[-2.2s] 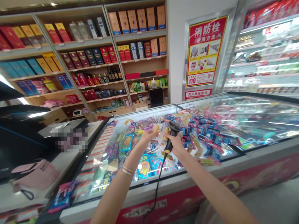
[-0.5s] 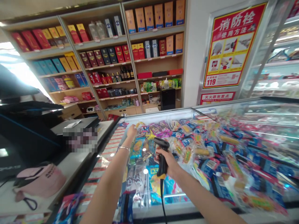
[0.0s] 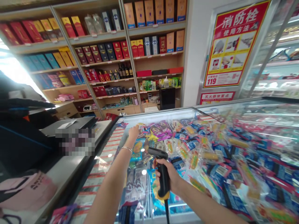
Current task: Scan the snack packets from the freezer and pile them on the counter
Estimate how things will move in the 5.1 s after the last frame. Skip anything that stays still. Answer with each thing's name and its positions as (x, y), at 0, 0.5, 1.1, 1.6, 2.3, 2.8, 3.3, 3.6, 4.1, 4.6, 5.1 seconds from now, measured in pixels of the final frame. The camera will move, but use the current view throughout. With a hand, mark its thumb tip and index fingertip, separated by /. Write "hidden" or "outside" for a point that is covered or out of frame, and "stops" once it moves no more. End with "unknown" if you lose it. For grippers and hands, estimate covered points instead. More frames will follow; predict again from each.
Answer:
black and yellow barcode scanner: (162, 170) (159, 181) (159, 183) (160, 176) (162, 178) (163, 176) (162, 183) stops
yellow snack in clear wrapper: (138, 128) (126, 147) (130, 147) (137, 154) (139, 152) (122, 147) (120, 147) (117, 147) (122, 143) (121, 142) (123, 140)
left hand: (140, 130)/(138, 128) (121, 145)/(124, 144) (124, 152)/(123, 151) (137, 164)/(141, 151) (136, 156)/(142, 149) (126, 147)/(128, 147) unknown
right hand: (157, 160)/(156, 163) (154, 169)/(152, 174) (153, 171)/(150, 178) (155, 168)/(152, 172) (157, 166)/(154, 171) (160, 164)/(156, 168) (157, 171)/(153, 176) (157, 173)/(152, 178) (155, 174)/(152, 177) (154, 174)/(153, 178) (152, 176)/(151, 178)

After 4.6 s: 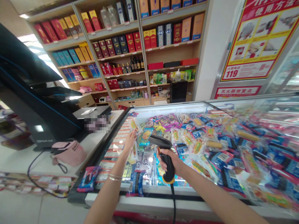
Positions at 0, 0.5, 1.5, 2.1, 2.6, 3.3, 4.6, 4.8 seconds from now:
black and yellow barcode scanner: (166, 158) (166, 159) (167, 158) (169, 158) (168, 159) (279, 157) (166, 150) (160, 151)
yellow snack in clear wrapper: (134, 126) (135, 124) (136, 128) (140, 126) (142, 127) (206, 117) hidden hidden
yellow snack in clear wrapper: (135, 151) (135, 151) (135, 151) (135, 151) (135, 151) (135, 151) (135, 151) (141, 138)
left hand: (137, 129)/(136, 136) (137, 130)/(137, 135) (138, 132)/(140, 137) (140, 133)/(141, 139) (140, 134)/(142, 139) (203, 123)/(201, 127) (136, 156)/(137, 149) (140, 142)/(139, 139)
right hand: (160, 150)/(159, 153) (158, 151)/(158, 154) (159, 151)/(160, 155) (160, 152)/(162, 156) (160, 152)/(161, 156) (278, 147)/(271, 147) (163, 141)/(161, 144) (157, 143)/(155, 147)

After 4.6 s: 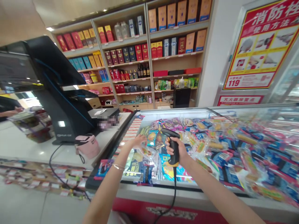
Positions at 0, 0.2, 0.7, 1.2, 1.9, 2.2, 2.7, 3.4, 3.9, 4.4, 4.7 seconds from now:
black and yellow barcode scanner: (173, 146) (168, 147) (168, 152) (167, 154) (166, 155) (166, 155) (170, 150) stops
yellow snack in clear wrapper: (144, 148) (149, 137) (143, 130) (145, 132) (146, 130) (144, 131) (148, 131) (151, 132) (151, 132) (151, 132) (148, 133)
left hand: (145, 153)/(145, 146) (148, 141)/(147, 138) (145, 133)/(144, 131) (140, 134)/(143, 132) (149, 133)/(147, 132) (148, 132)/(145, 130) (153, 136)/(150, 132) (153, 138)/(151, 134) (153, 138)/(151, 135) (153, 138)/(151, 135) (151, 136)/(148, 130)
right hand: (171, 138)/(169, 141) (165, 140)/(163, 144) (164, 145)/(162, 149) (163, 146)/(161, 150) (160, 147)/(160, 152) (160, 148)/(161, 152) (165, 145)/(164, 149) stops

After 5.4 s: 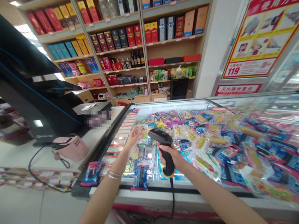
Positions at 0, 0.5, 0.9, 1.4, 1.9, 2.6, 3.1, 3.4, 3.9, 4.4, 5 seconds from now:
black and yellow barcode scanner: (166, 152) (166, 152) (165, 152) (164, 152) (205, 146) (267, 157) (195, 139) (167, 149) (166, 151) (166, 154) (167, 155)
yellow snack in clear wrapper: (143, 132) (143, 133) (143, 132) (142, 132) (166, 128) (204, 130) hidden hidden hidden hidden hidden
blue and pink snack packet: hidden hidden hidden hidden hidden hidden (156, 115) (156, 115) (152, 121) (140, 127) (143, 128)
left hand: (145, 131)/(142, 128) (146, 132)/(143, 129) (147, 132)/(143, 129) (147, 133)/(144, 129) (170, 130)/(167, 121) (207, 126)/(205, 125) (154, 110)/(155, 108) (152, 117)/(159, 113) (152, 124)/(153, 122) (136, 124)/(143, 125) (145, 133)/(142, 124)
right hand: (159, 146)/(159, 149) (159, 146)/(159, 149) (158, 146)/(159, 151) (158, 146)/(159, 151) (200, 135)/(197, 138) (265, 145)/(264, 152) (191, 128)/(190, 131) (161, 139)/(162, 145) (161, 141)/(160, 145) (161, 145)/(160, 149) (161, 146)/(160, 151)

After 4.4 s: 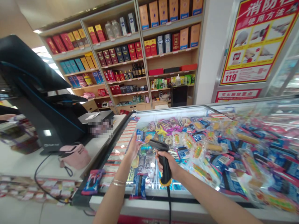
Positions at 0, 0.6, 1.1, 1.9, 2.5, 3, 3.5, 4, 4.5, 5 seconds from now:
black and yellow barcode scanner: (164, 161) (164, 163) (171, 149) (247, 149) (203, 147) (159, 160) stops
blue and pink snack packet: (140, 135) (142, 136) (146, 137) (195, 134) hidden hidden hidden hidden hidden hidden
blue and pink snack packet: (139, 187) (139, 187) (139, 187) (139, 187) (139, 187) (138, 184) (134, 138) (135, 138) stops
left hand: (136, 132)/(143, 132) (145, 140)/(142, 132) (148, 140)/(146, 135) (195, 139)/(196, 131) (154, 157)/(157, 150) (141, 190)/(145, 175) (137, 137)/(136, 136) (141, 141)/(135, 140) (141, 141)/(136, 137) (142, 142)/(140, 137)
right hand: (158, 152)/(158, 156) (159, 153)/(158, 158) (168, 141)/(166, 143) (247, 139)/(246, 142) (200, 138)/(198, 141) (155, 150)/(154, 153) stops

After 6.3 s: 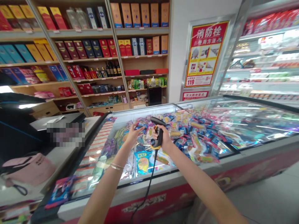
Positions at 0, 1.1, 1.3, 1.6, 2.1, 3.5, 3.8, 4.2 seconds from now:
black and yellow barcode scanner: (159, 132) (192, 128) (180, 125) (137, 135) (128, 137) (134, 145) (132, 148) (133, 147)
blue and pink snack packet: (140, 126) (149, 122) hidden hidden hidden hidden hidden hidden
blue and pink snack packet: (111, 119) (111, 119) (111, 119) (111, 119) (111, 120) (115, 134) (116, 134) (117, 134)
left hand: (144, 127)/(139, 124) (151, 123)/(150, 122) (136, 125)/(137, 122) (105, 136)/(107, 134) (113, 123)/(111, 120) (118, 135)/(117, 133) (120, 135)/(118, 134) (121, 136)/(119, 134)
right hand: (157, 126)/(156, 128) (191, 122)/(190, 124) (178, 119)/(177, 120) (135, 128)/(135, 130) (126, 132)/(125, 134) (128, 141)/(130, 145) (126, 144)/(128, 147) (127, 144)/(128, 147)

